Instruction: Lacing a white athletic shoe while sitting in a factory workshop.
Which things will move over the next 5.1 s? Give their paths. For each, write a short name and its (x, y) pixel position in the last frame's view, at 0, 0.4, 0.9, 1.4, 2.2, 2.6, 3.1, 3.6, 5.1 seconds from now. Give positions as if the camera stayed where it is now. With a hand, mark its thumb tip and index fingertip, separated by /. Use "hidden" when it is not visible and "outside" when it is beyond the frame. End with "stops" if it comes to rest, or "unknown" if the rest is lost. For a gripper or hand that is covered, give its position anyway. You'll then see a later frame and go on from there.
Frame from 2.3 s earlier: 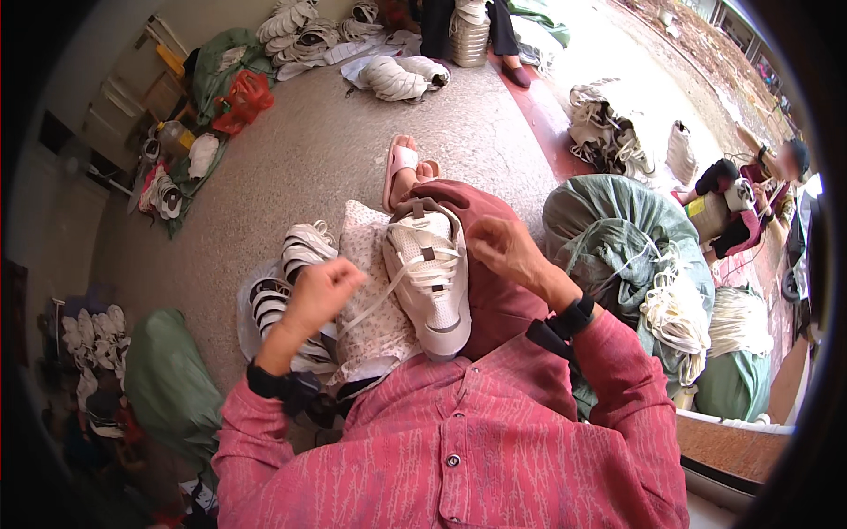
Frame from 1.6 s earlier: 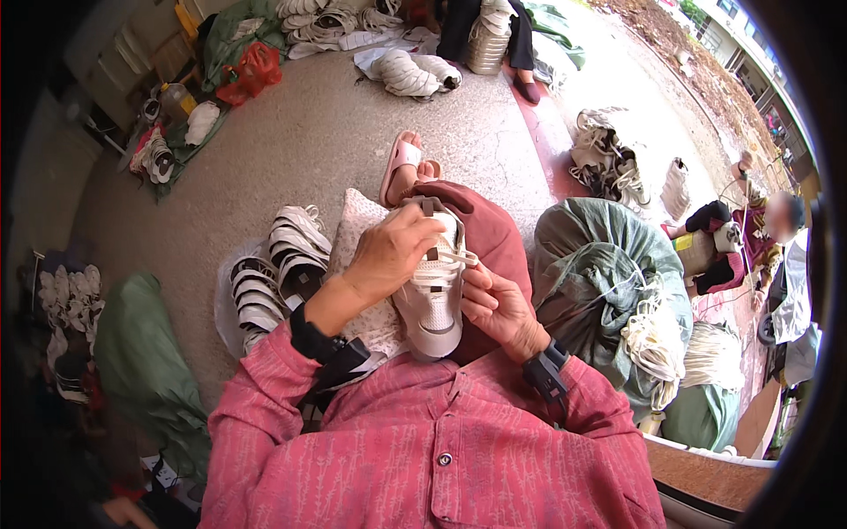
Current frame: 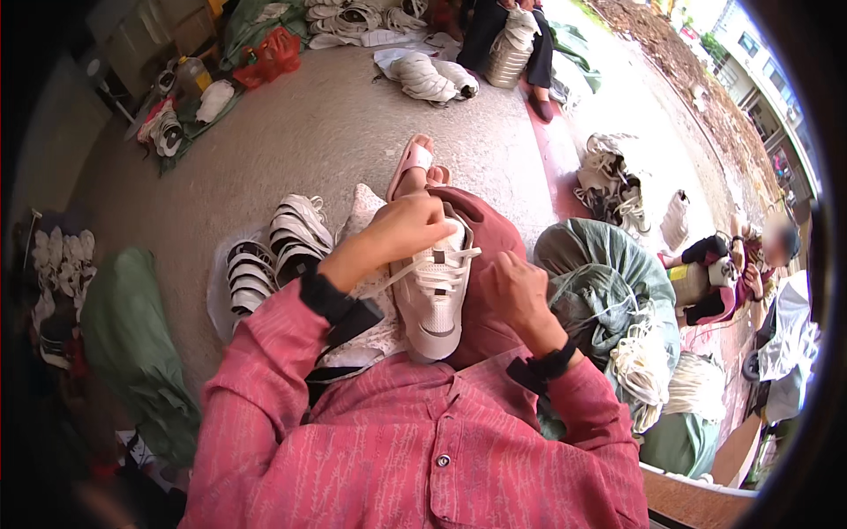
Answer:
flat white shoelace: (441, 262) (437, 263) (443, 264) (450, 273) (443, 266) (442, 261) (419, 258) (420, 264) (442, 266)
left hand: (448, 226)/(433, 224) (383, 316)/(397, 309) (422, 302)/(424, 297) (465, 256)/(463, 252) (453, 236)/(432, 232) (393, 301)/(401, 315) (248, 245)/(257, 239) (222, 259)/(237, 252) (408, 254)/(416, 223)
right hand: (485, 267)/(494, 270) (489, 265)/(491, 250) (486, 265)/(492, 263) (487, 260)/(491, 249) (496, 266)/(500, 259) (512, 266)/(509, 249) (439, 239)/(439, 230) (630, 234)/(629, 237) (439, 242)/(438, 241)

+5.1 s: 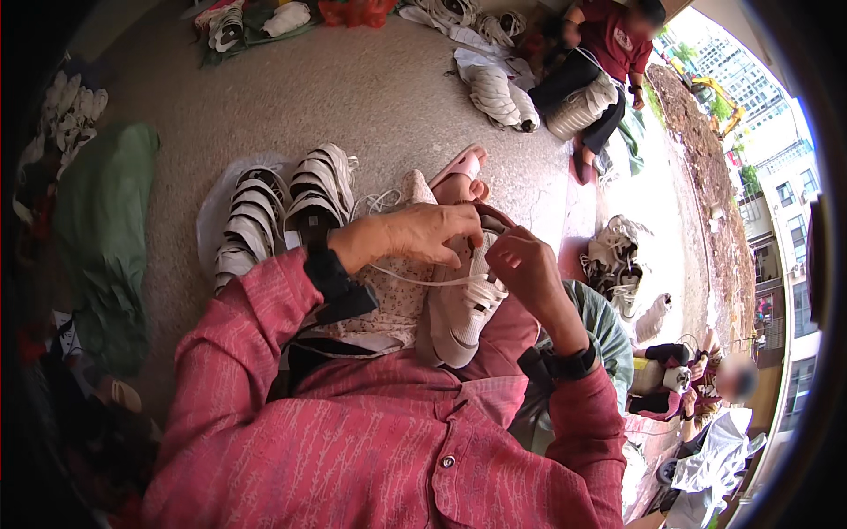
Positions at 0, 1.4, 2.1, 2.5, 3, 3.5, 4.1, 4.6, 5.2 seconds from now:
white athletic shoe upper: (464, 294) (465, 291) (470, 292) (468, 293) (475, 273) (465, 277) (470, 292) stops
left hand: (456, 257)/(478, 233) (459, 268)/(457, 253) (460, 283)/(451, 267) (458, 282)/(447, 271) (478, 346)/(504, 323) (453, 375)/(475, 351) (478, 263)/(473, 252) (485, 261)/(478, 249) (502, 248)/(506, 245)
right hand: (489, 259)/(488, 258) (530, 228)/(526, 230) (597, 261)/(595, 269) (533, 281)/(533, 278) (529, 279)/(521, 289) (535, 223)/(522, 232) (501, 298)/(505, 288) (532, 256)/(515, 276) (555, 220)/(543, 227)

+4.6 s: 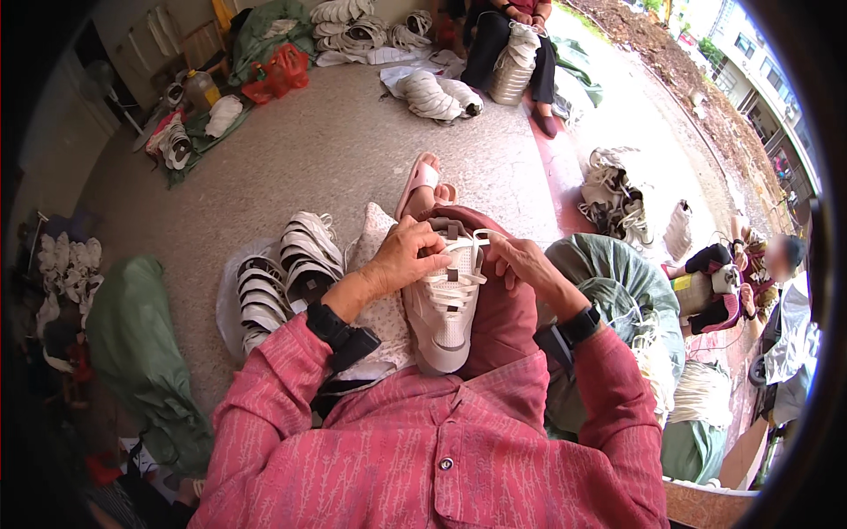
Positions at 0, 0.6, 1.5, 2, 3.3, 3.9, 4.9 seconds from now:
left hand: (448, 263)/(438, 255) (452, 246)/(456, 241) (454, 268)/(449, 256) (424, 257)/(413, 262) (426, 248)/(411, 260) (423, 250)/(419, 258) (455, 253)/(456, 247)
right hand: (493, 237)/(491, 262) (486, 196)/(481, 208) (549, 205)/(530, 208) (554, 257)/(543, 253) (528, 276)/(520, 271) (513, 254)/(503, 251) (508, 259)/(497, 268)

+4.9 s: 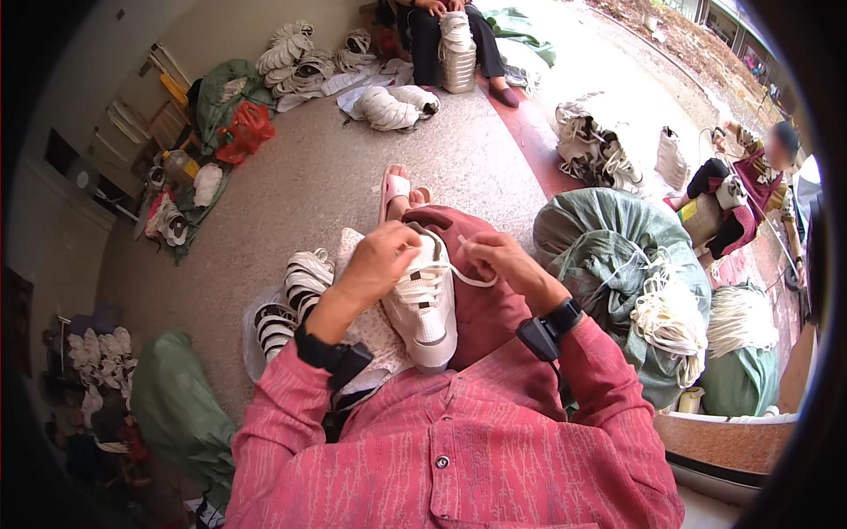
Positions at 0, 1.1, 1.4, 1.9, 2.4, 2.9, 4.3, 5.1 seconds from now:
flat white shoelace: (425, 276) (428, 282) (422, 277) (419, 270) (418, 270) (418, 270) (409, 272) (405, 273)
left hand: (416, 252)/(415, 246) (434, 259)/(435, 252) (421, 249)/(417, 245) (356, 249)/(348, 249) (362, 261)/(356, 261) (367, 262)/(360, 264) (276, 243)/(292, 254) (274, 251)/(279, 243)
right hand: (473, 242)/(467, 254) (454, 250)/(460, 261) (463, 225)/(458, 240) (467, 249)/(462, 242) (451, 262)/(450, 247) (456, 257)/(449, 245) (458, 251)/(450, 240) (421, 265)/(418, 254)

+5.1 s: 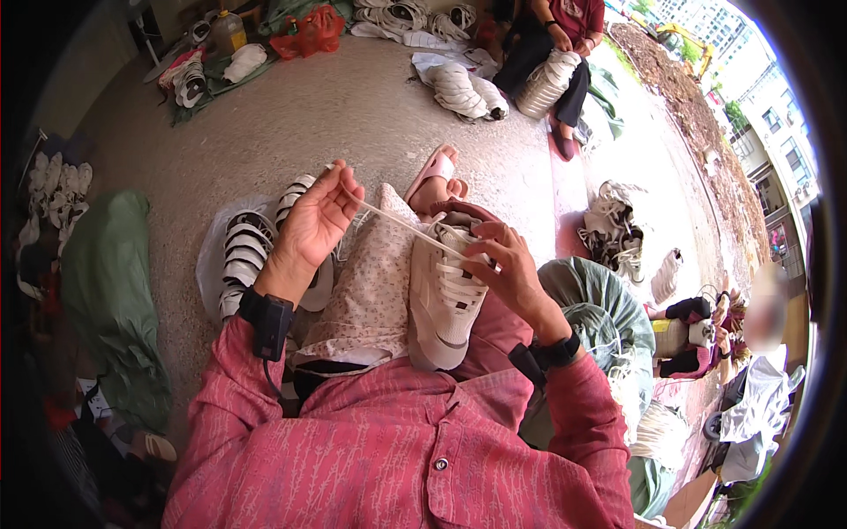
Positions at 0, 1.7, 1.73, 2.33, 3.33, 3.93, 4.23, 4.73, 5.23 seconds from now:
white athletic shoe upper: (447, 294) (449, 298) (449, 298) (453, 292) (452, 295) (452, 294) (452, 294) (452, 294) (503, 303)
flat white shoelace: (458, 267) (465, 282) (465, 282) (465, 274) (464, 277) (463, 281) (462, 279) (459, 288) hidden
left hand: (328, 170)/(338, 165) (447, 262)/(443, 252) (448, 263)/(446, 253) (440, 258)/(431, 262) (445, 278)/(444, 260) (430, 300)/(425, 285) (428, 302)/(427, 285) (416, 303)/(424, 288) (433, 230)/(431, 225)
right hand: (470, 266)/(472, 253) (452, 249)/(449, 241) (451, 250)/(447, 241) (548, 231)/(550, 227) (482, 297)/(486, 281) (493, 295)/(497, 285) (487, 293)/(492, 284) (496, 277)/(501, 265) (531, 270)/(524, 241)

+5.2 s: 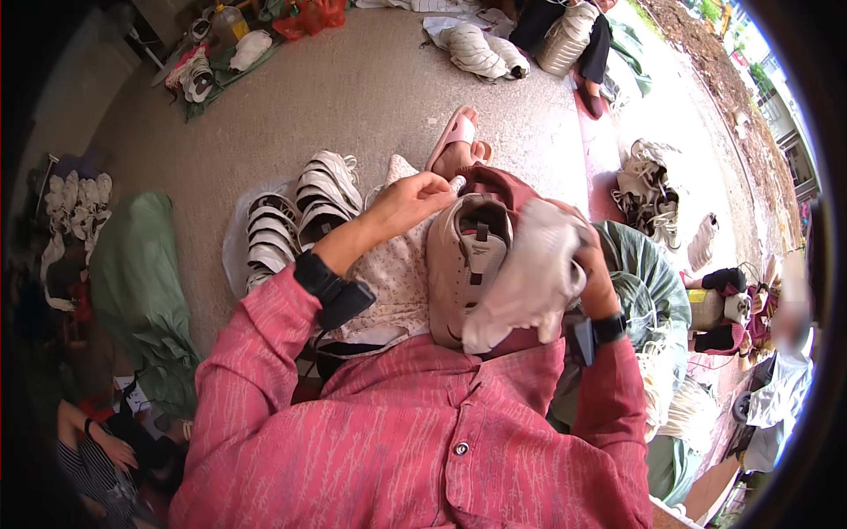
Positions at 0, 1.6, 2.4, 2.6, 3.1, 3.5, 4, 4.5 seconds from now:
flat white shoelace: hidden hidden hidden hidden hidden hidden (650, 310) (655, 340)
left hand: (451, 199)/(450, 193) (476, 172)/(482, 172) (443, 216)/(459, 194) (443, 206)/(460, 190) (440, 200)/(452, 186) stops
right hand: (558, 240)/(550, 207) (496, 207)/(479, 198) (483, 206)/(482, 185) (488, 200)/(486, 181) (636, 333)/(636, 328) (655, 344)/(654, 347) (632, 296)/(634, 297) (650, 343)/(648, 345)

